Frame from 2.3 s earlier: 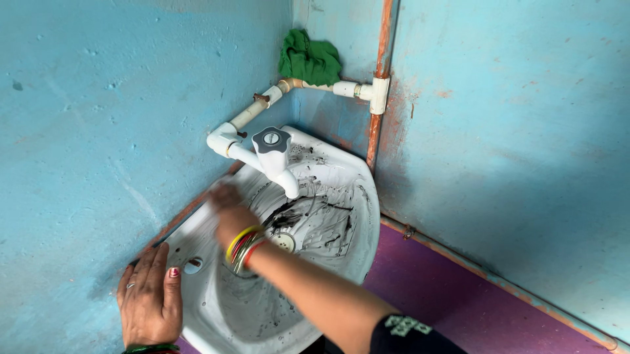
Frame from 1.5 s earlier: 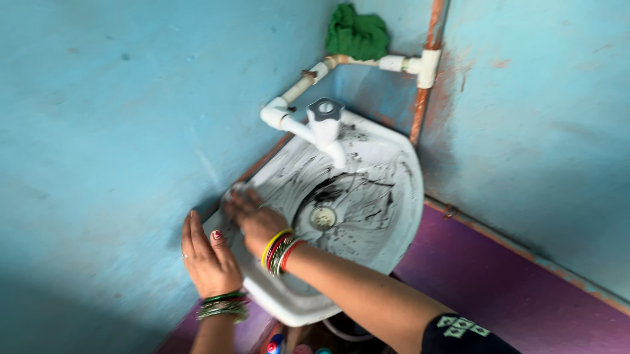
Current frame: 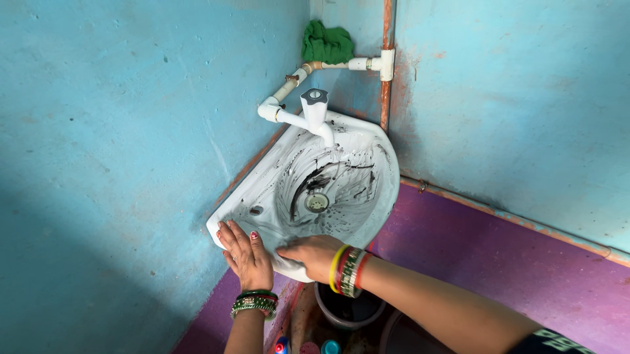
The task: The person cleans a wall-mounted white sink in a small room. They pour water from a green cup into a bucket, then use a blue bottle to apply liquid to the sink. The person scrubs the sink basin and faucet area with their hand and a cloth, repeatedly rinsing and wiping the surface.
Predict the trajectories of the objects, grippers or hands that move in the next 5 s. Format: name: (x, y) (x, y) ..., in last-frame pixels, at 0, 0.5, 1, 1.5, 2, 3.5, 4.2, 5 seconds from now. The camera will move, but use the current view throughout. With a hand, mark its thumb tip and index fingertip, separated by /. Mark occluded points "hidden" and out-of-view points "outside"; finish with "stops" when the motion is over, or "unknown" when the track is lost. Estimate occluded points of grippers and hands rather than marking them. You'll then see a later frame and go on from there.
small grey scrubbing pad: (286, 247) (264, 198) (282, 176) (287, 178) (260, 225) (255, 210) (248, 236) (233, 242)
left hand: (255, 234)/(229, 221) (266, 242)/(241, 225) (267, 243)/(242, 228) (267, 245)/(243, 229) (266, 244)/(241, 228) (266, 243)/(236, 228) (203, 267)/(197, 250) (199, 282)/(194, 267)
right hand: (307, 261)/(280, 254) (273, 214)/(255, 199) (293, 196)/(273, 182) (294, 190)/(278, 182) (273, 230)/(258, 221) (270, 220)/(249, 214) (256, 243)/(244, 238) (259, 286)/(254, 271)

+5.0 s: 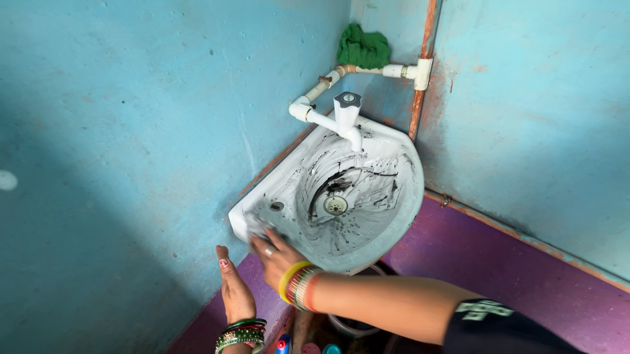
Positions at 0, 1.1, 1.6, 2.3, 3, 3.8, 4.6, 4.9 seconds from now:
small grey scrubbing pad: (257, 228) hidden (281, 213) hidden hidden (359, 258) hidden hidden
left hand: (223, 260)/(218, 246) (237, 248)/(235, 233) (245, 231)/(241, 220) (262, 239)/(234, 222) (259, 238)/(230, 222) stops
right hand: (277, 274)/(273, 259) (287, 254)/(281, 225) (272, 250)/(263, 215) (305, 280)/(292, 243) (379, 250)/(381, 230) (383, 273)/(359, 278) (409, 215)/(391, 208) (400, 218)/(393, 214)

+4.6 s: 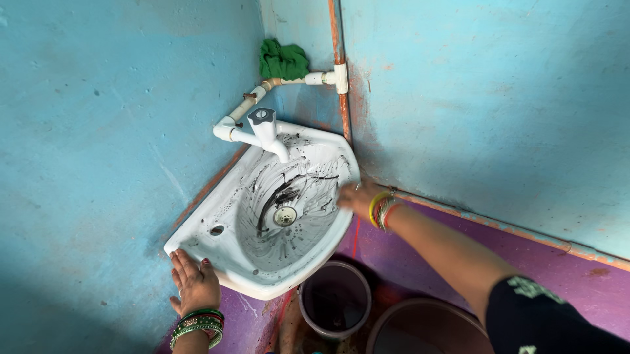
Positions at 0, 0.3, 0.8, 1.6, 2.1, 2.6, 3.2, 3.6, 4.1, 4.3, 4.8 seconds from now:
left hand: (205, 262)/(176, 251) (202, 260)/(174, 250) (203, 261)/(173, 252) (206, 261)/(177, 252) (205, 259)/(175, 251) (206, 257)/(176, 249) (209, 257)/(181, 246) (232, 245)/(199, 226) (242, 239)/(217, 227) stops
right hand: (355, 207)/(336, 204) (347, 211)/(341, 208) (265, 289)/(263, 260) (302, 263)/(302, 257) (332, 212)/(333, 209) (265, 268)/(276, 268) (276, 262)/(280, 260) (310, 234)/(326, 226) (339, 205)/(346, 200) (323, 248)/(326, 244) (342, 212)/(339, 209)

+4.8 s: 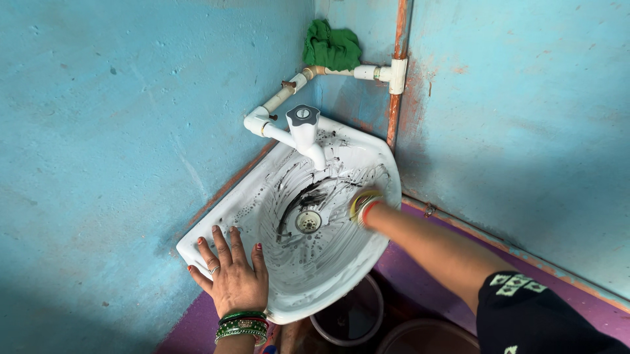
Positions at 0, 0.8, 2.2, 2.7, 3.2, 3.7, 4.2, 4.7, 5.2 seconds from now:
small grey scrubbing pad: hidden hidden hidden hidden hidden hidden hidden (282, 171) (261, 177)
left hand: (256, 247)/(231, 229) (255, 250)/(234, 230) (252, 253)/(241, 239) stops
right hand: (366, 225)/(363, 220) (284, 257)/(284, 253) (309, 264)/(284, 254) (292, 280)/(292, 275) (287, 258)/(289, 255) (323, 256)/(323, 252) (274, 195)/(277, 181) (287, 177)/(279, 156) (293, 180)/(276, 146)

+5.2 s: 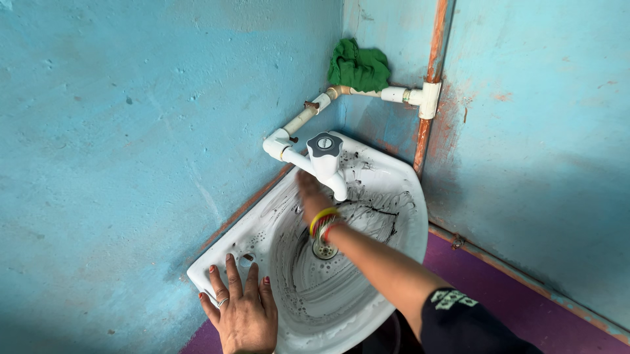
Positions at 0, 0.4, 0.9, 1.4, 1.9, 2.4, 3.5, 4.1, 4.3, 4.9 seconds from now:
small grey scrubbing pad: (282, 199) (262, 204) (289, 187) (314, 171) (337, 156) (365, 160) hidden hidden hidden (413, 177)
left hand: (264, 282)/(253, 266) (265, 278)/(255, 265) (274, 275)/(249, 257) (288, 255)/(262, 234) (294, 246)/(268, 224) (310, 251)/(286, 230) (272, 246)/(245, 227) (280, 246)/(250, 229) (278, 246)/(249, 229) (263, 259)/(234, 243)
right hand: (315, 205)/(300, 169) (295, 228)/(265, 211) (319, 189)/(319, 164) (325, 160)/(332, 148) (320, 189)/(319, 160) (362, 187)/(362, 160) (321, 163)/(332, 135) (314, 174)/(320, 144) (324, 167)/(332, 139) (411, 208)/(409, 184)

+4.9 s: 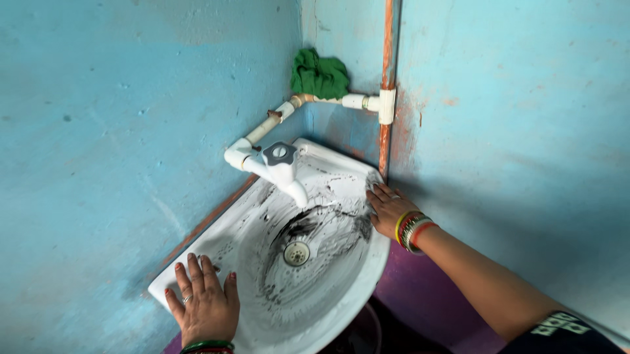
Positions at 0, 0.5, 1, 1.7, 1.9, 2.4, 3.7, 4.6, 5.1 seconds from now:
small grey scrubbing pad: (373, 184) (335, 286) (287, 321) (242, 229) (203, 243) (264, 199) (152, 280) (189, 257) (207, 246)
left hand: (228, 275)/(200, 261) (227, 280)/(204, 258) (220, 280)/(197, 257) (223, 283)/(195, 255) (223, 286)/(193, 256) (218, 285)/(187, 258) (123, 338)/(118, 315) (120, 335)/(144, 299) (120, 337)/(144, 303)
right hand: (372, 214)/(371, 191) (355, 278)/(362, 255) (307, 338)/(309, 333) (251, 238)/(241, 220) (207, 284)/(197, 254) (263, 202)/(276, 173) (173, 319)/(147, 292) (183, 300)/(183, 263) (196, 280)/(207, 254)

